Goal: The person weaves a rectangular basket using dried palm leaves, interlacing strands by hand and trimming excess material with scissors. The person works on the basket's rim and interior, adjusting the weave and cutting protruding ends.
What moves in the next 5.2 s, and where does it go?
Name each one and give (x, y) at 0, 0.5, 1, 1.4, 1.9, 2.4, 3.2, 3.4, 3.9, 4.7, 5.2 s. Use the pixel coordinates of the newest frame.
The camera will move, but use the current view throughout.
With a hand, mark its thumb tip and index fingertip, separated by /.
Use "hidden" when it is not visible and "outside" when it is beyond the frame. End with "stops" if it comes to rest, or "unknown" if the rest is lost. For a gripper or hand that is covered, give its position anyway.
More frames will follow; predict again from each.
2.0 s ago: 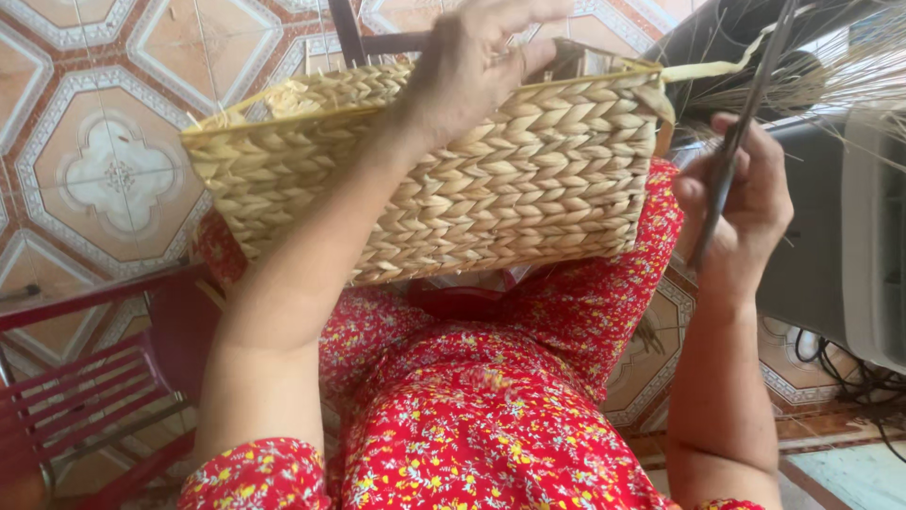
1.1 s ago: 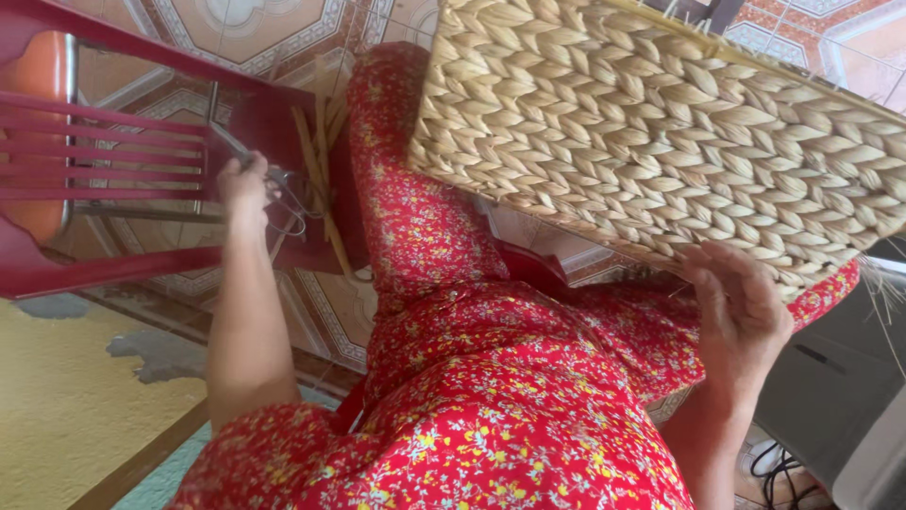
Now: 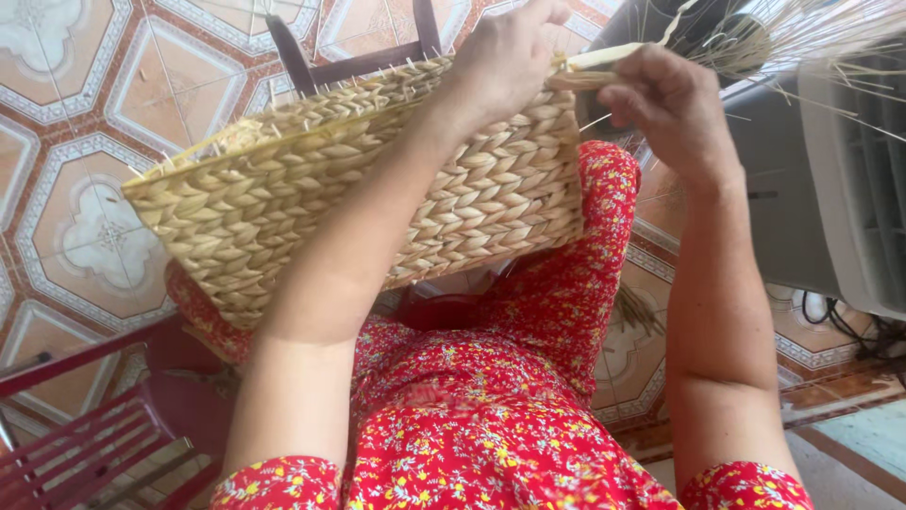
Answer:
woven rectangular basket: (368, 191) (366, 192) (456, 181) (448, 176) (340, 238) (343, 231) (320, 240) (343, 217) (339, 218) (316, 224) (335, 217)
long dried leaf strand: (623, 52) (609, 32) (544, 1) (535, 255) (496, 310) (418, 350) (494, 290) (447, 168) (425, 166) (380, 219) (420, 137)
tan dried leaf strand: (583, 81) (552, 93) (508, 110) (459, 130) (399, 248) (364, 105) (412, 168) (448, 154) (335, 253) (368, 287) (385, 287)
left hand: (547, 27)/(566, 3) (578, 54)/(569, 19) (382, 30)/(377, 64) (221, 219)/(216, 197) (246, 246)/(226, 258) (267, 231)/(252, 237) (282, 256)/(270, 239) (288, 230)/(273, 237) (292, 230)/(284, 227) (284, 246)/(262, 244) (283, 229)/(281, 232)
right hand: (605, 90)/(613, 82) (578, 55)/(573, 46) (659, 105)/(642, 66) (564, 253)/(607, 207) (494, 246)/(486, 234) (269, 260)/(251, 261) (321, 270)/(297, 267) (341, 217)/(303, 199) (340, 239)/(318, 202) (354, 293)/(363, 269) (331, 230)/(319, 217)

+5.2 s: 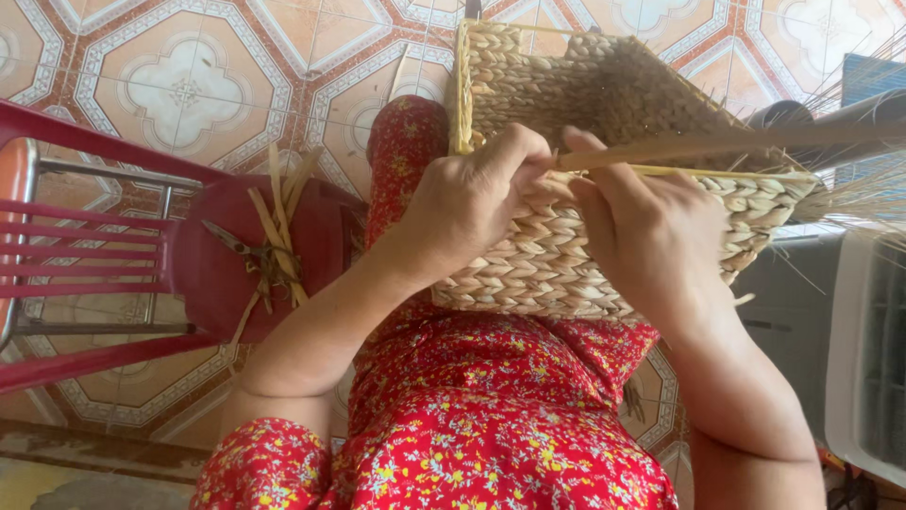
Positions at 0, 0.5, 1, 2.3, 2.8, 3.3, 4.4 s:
woven rectangular basket: (602, 173) (603, 171) (602, 168) (610, 164) (612, 164) stops
long dried leaf strand: (694, 144) (603, 180) (581, 215) (715, 338) (636, 386) (664, 378) (604, 117)
tan dried leaf strand: (596, 254) (616, 261) (602, 179) (620, 249) (584, 245) (612, 246) (631, 252)
left hand: (543, 162)/(537, 164) (547, 182)/(567, 164) (557, 173)/(559, 147) (550, 229)/(562, 215) (548, 236)/(565, 218) (553, 239)/(567, 222) (545, 253)/(546, 248)
right hand: (578, 184)/(576, 168) (605, 194)/(630, 180) (585, 227)/(610, 204) (691, 219)/(713, 222) (632, 277)/(629, 260) (665, 249)/(674, 249) (590, 76)/(582, 74)

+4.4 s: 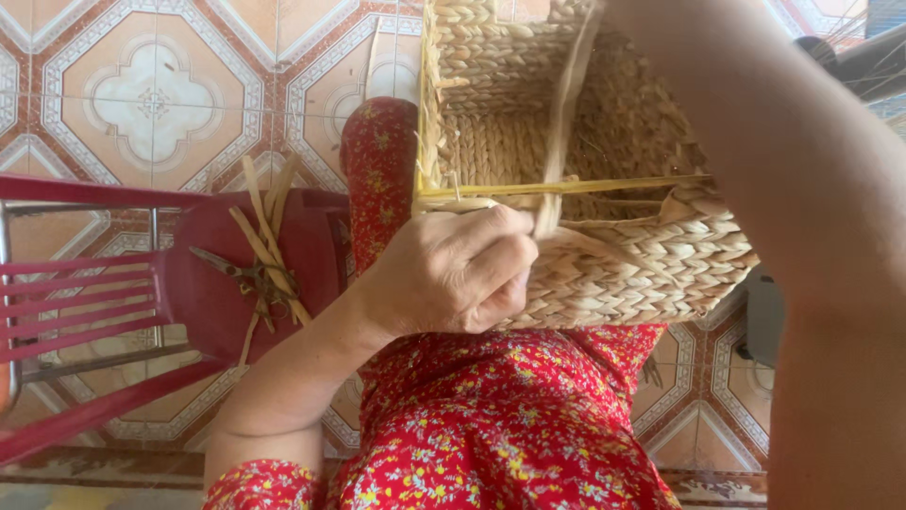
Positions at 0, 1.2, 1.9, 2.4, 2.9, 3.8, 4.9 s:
long dried leaf strand: (566, 106) (576, 198) (716, 144) (661, 216) (580, 219) (622, 231) hidden
tan dried leaf strand: (609, 248) (615, 279) (617, 253) (627, 263) (583, 285) (587, 278) hidden
left hand: (516, 262)/(513, 260) (529, 180)/(575, 153) (526, 168)/(501, 169) (523, 179)/(504, 165) (505, 200)/(506, 192) (507, 168)/(536, 170) unknown
right hand: (552, 58)/(544, 57) (591, 212)/(603, 186) (901, 162)/(893, 153) (820, 178)/(804, 172) (596, 222)/(604, 212) (577, 183)/(558, 147) (571, 227)/(585, 210)

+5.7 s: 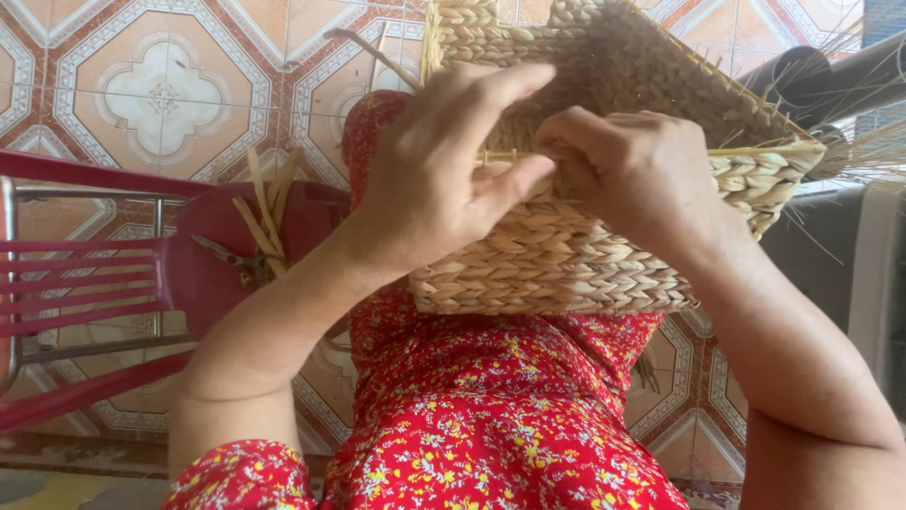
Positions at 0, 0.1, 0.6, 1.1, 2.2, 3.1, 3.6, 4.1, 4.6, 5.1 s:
tan dried leaf strand: hidden (525, 90) (524, 100) (555, 189) (518, 208) (539, 199) (533, 206) (523, 186) (525, 190) (522, 151)
left hand: (541, 161)/(532, 94) (522, 181)/(510, 153) (508, 205)/(527, 171) (531, 205)/(533, 185) (507, 232)/(492, 237) (520, 198)/(477, 127) (504, 177)/(479, 171) (512, 191)/(501, 171) (470, 121)/(509, 161) (491, 144)/(494, 146)
right hand: (545, 156)/(542, 139) (553, 159)/(536, 134) (513, 55)/(508, 44) (561, 159)/(544, 146) (549, 159)/(530, 151) (563, 201)/(564, 176) (559, 207)/(567, 193) (530, 208)/(514, 187) (530, 199)/(541, 188) (548, 227)/(562, 160)

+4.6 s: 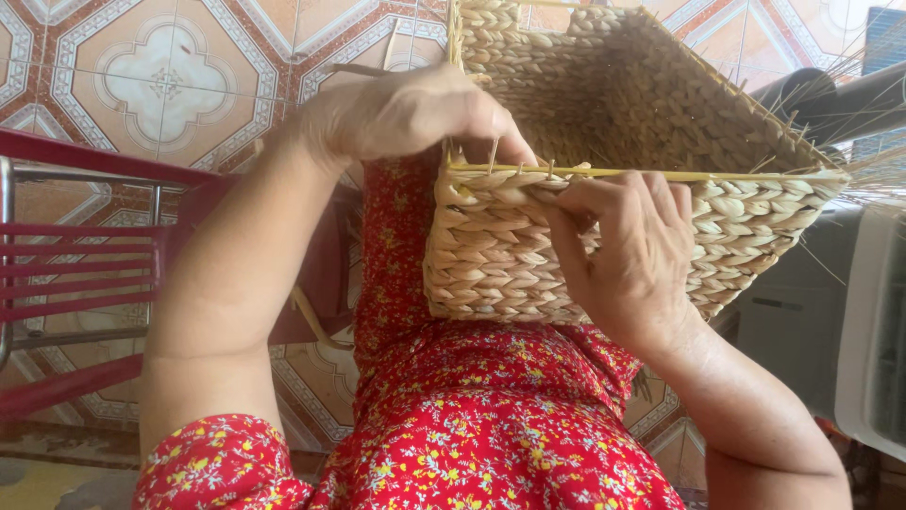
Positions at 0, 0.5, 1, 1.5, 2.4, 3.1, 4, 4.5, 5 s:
woven rectangular basket: (612, 163) (612, 161) (601, 161) (612, 159) (609, 178) (553, 187) (576, 184) stops
metal scissors with dark loop handles: (244, 257) (244, 257) (244, 257) (244, 257) hidden (228, 261) (241, 259) (450, 290) (652, 237)
tan dried leaf strand: (545, 191) (539, 151) (475, 118) (467, 125) stops
left hand: (493, 118)/(527, 162) (507, 143)/(509, 145) (459, 86)/(480, 86) (495, 190)/(501, 161) (483, 117)/(473, 119) (231, 249)/(221, 254) (245, 261)/(217, 243) (473, 296)/(457, 272) (469, 182)/(459, 166)
right hand: (546, 201)/(559, 190) (563, 230)/(583, 163) (552, 186)/(556, 142) (563, 128)/(563, 123) (760, 303)/(733, 273) (725, 293)/(714, 248) (505, 377)/(493, 362) (475, 346)/(488, 269) (657, 305)/(673, 212)

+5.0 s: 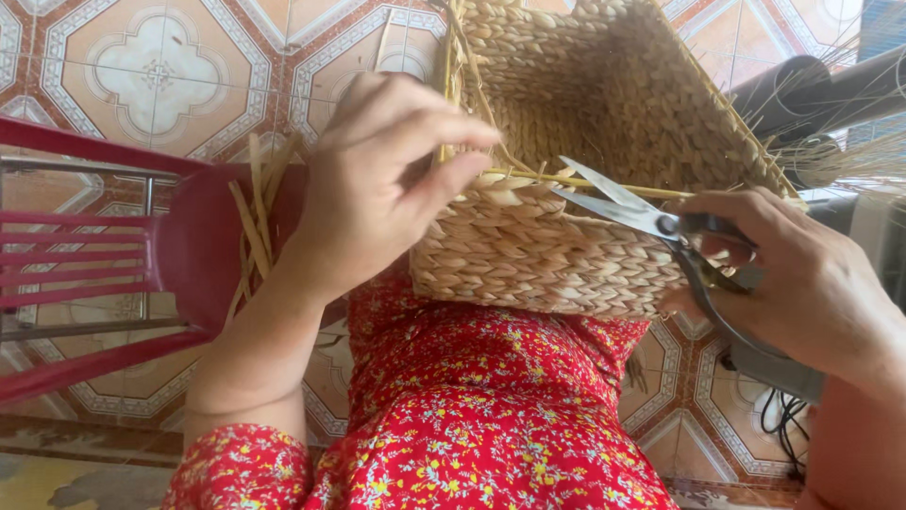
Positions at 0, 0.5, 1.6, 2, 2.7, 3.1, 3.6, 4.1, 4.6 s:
woven rectangular basket: (580, 156) (578, 153) (565, 160) (575, 161) (607, 161) (614, 168) (607, 172) (598, 170) (625, 155)
metal scissors with dark loop handles: (668, 227) (597, 192) (568, 186) (574, 189) (520, 259) (511, 270) (508, 269) (712, 232) (720, 263)
left hand: (491, 167)/(482, 150) (551, 164)/(528, 159) (502, 146)/(481, 145) (500, 105)/(477, 112) (503, 197)/(486, 187) (512, 199)/(484, 203) (510, 197)/(489, 200) (532, 203)/(485, 212) (542, 218)/(497, 194)
right hand: (667, 294)/(688, 204) (624, 262)/(625, 177) (600, 254)/(600, 164) (607, 242)/(609, 177) (525, 265)/(509, 242) (528, 274)/(501, 245) (524, 286)/(501, 256) (677, 261)/(735, 226) (676, 230)/(745, 231)

